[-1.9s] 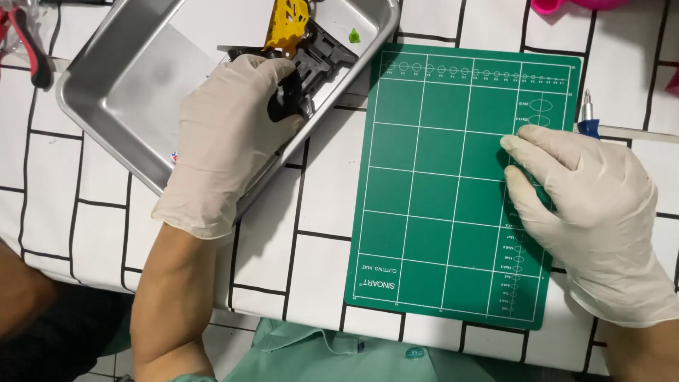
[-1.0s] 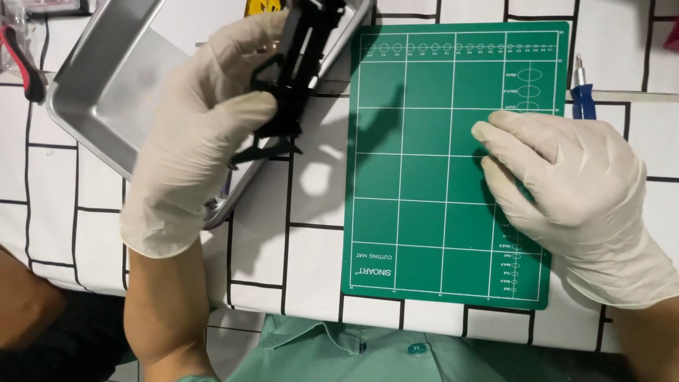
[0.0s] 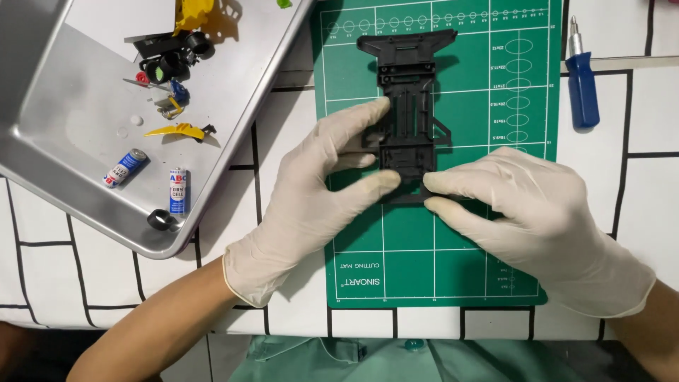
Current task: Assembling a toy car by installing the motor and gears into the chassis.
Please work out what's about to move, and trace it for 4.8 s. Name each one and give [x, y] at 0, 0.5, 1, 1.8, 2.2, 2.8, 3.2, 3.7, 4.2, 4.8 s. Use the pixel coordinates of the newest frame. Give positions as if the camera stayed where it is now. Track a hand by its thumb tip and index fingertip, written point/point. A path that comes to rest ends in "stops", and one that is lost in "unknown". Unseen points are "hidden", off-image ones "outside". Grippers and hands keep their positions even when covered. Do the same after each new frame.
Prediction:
black plastic toy car chassis: [407, 117] [412, 123] [420, 124] stops
shiny metal motor contact plate: [169, 106] [169, 106] [169, 106] [169, 106] hidden hidden hidden hidden hidden [217, 130]
left hand: [393, 179]/[381, 106] [398, 214]/[400, 130] [399, 209]/[400, 132] [406, 215]/[389, 132] [255, 132]/[211, 103] [115, 69]/[101, 69] [145, 99]/[146, 84] [147, 128]/[148, 96] [142, 127]/[159, 115] [202, 125]/[195, 123]
right hand: [423, 192]/[432, 181] [432, 191]/[438, 186] [446, 148]/[447, 127] [453, 144]/[442, 129] [450, 145]/[441, 133] [449, 144]/[439, 135] [451, 147]/[441, 134] [448, 148]/[440, 133] [447, 146]/[438, 133] [457, 136]/[450, 126]

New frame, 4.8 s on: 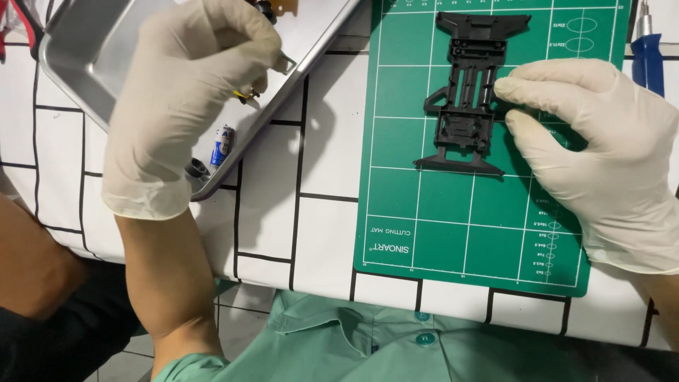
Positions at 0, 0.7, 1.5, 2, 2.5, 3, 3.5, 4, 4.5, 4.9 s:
shiny metal motor contact plate: [284, 64] [463, 161] [488, 121] hidden hidden hidden hidden hidden [464, 131] [465, 134]
left hand: [273, 57]/[269, 51] [447, 160]/[448, 158] [454, 183]/[462, 98] [452, 177]/[456, 107] [448, 178]/[449, 107] [448, 178]/[450, 105] [449, 177]/[448, 100] stops
right hand: [511, 99]/[506, 85] [462, 153]/[488, 136] [493, 120]/[505, 111] [482, 112]/[490, 112] [468, 112]/[472, 110] [466, 106]/[470, 107] [474, 111]/[469, 107] [467, 107]/[469, 109] [475, 123]/[470, 123] [483, 116]/[479, 101]

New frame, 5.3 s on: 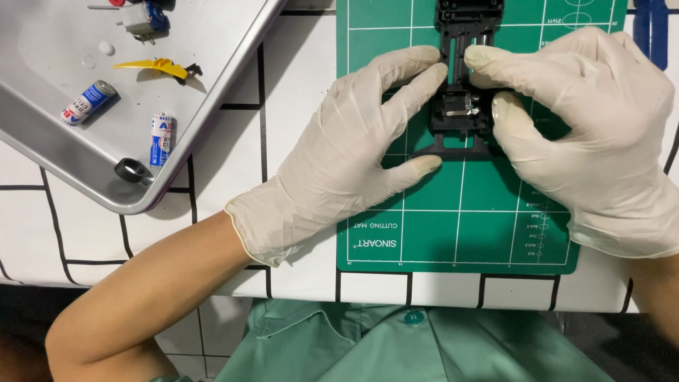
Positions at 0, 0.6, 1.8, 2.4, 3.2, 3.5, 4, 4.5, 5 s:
black plastic toy car chassis: [460, 64] [464, 65] [465, 58] [467, 63] [462, 65] [462, 66] [461, 72] [461, 78] [468, 65]
right hand: [515, 81]/[481, 55] [521, 106]/[464, 83] [504, 109]/[446, 77] [487, 97]/[432, 76] [577, 85]/[477, 23] [542, 96]/[481, 13] [524, 92]/[466, 31] [527, 88]/[464, 45] [514, 108]/[444, 75]

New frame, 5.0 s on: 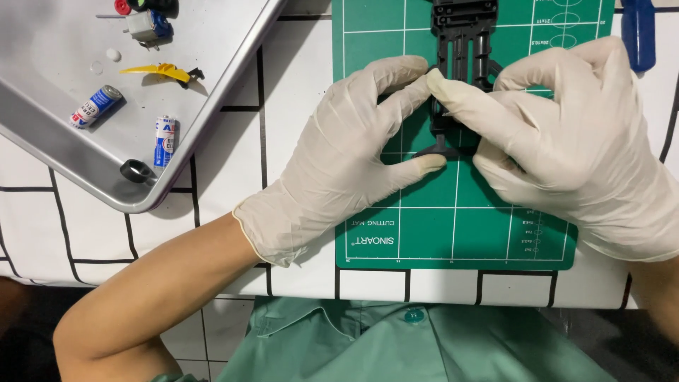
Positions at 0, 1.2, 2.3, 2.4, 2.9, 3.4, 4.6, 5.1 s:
shiny metal motor contact plate: hidden [448, 114] hidden hidden [453, 115] [466, 112] stops
left hand: [445, 159]/[440, 72] [446, 157]/[444, 66] [444, 157]/[446, 69] [445, 159]/[447, 68] [443, 159]/[443, 70] [444, 157]/[440, 71] [444, 133]/[442, 50] outside/[125, 22]
right hand: [506, 105]/[437, 74] [514, 102]/[443, 54] [519, 102]/[437, 59] [515, 101]/[437, 57] [527, 102]/[450, 61] [552, 94]/[478, 26] [567, 74]/outside [554, 72]/outside

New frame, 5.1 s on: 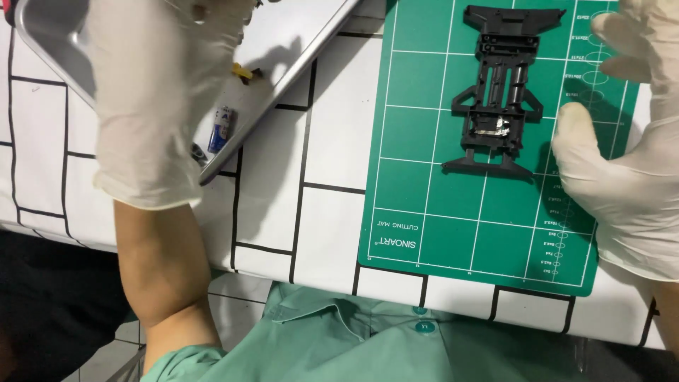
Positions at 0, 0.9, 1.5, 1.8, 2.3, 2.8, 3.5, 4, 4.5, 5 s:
black plastic toy car chassis: [500, 89] [500, 89] [500, 89] [500, 89] [500, 89] [497, 88] [497, 83] [490, 86] [484, 90] [485, 91]
small thin metal clip: hidden hidden hidden hidden [435, 146] [423, 134] [460, 124] [486, 116] stops
left hand: outside/[206, 26] [226, 58]/[216, 64] [189, 28]/[162, 26] [280, 37]/[287, 11] [415, 141]/[459, 87] [449, 161]/[471, 118] [448, 147]/[478, 109] [469, 189]/[487, 60] [468, 174]/[484, 60] [467, 174]/[483, 56]
right hand: [573, 104]/[615, 12] [564, 103]/[589, 16] [556, 100]/[590, 12] [555, 103]/[602, 40] [481, 126]/[488, 109] [461, 142]/[443, 144] [484, 136]/[473, 87] [503, 105]/[504, 39] [503, 101]/[493, 47] [515, 97]/[487, 52]

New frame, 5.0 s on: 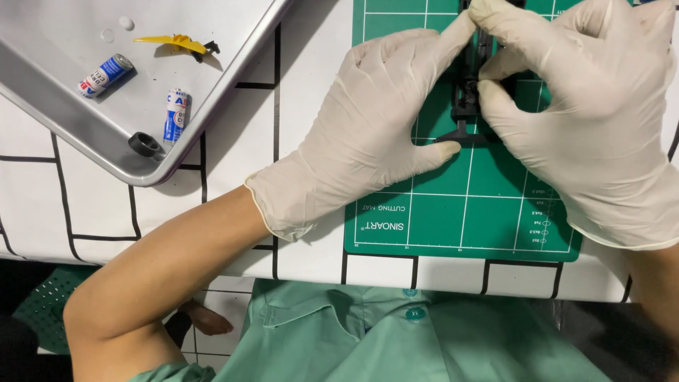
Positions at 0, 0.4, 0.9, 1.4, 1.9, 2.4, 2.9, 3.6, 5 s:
black plastic toy car chassis: [475, 53] [479, 57] [484, 61] stops
small thin metal clip: [474, 82] [479, 84] [485, 82] [486, 87] [488, 82] [483, 85] [486, 87] hidden hidden
right hand: [510, 57]/[480, 5] [508, 65]/outside [508, 68]/[504, 62] [507, 76]/[509, 81] [512, 83]/[517, 72] [501, 86]/[492, 43] [512, 76]/[495, 43] [530, 69]/[486, 23] [550, 77]/[485, 2]

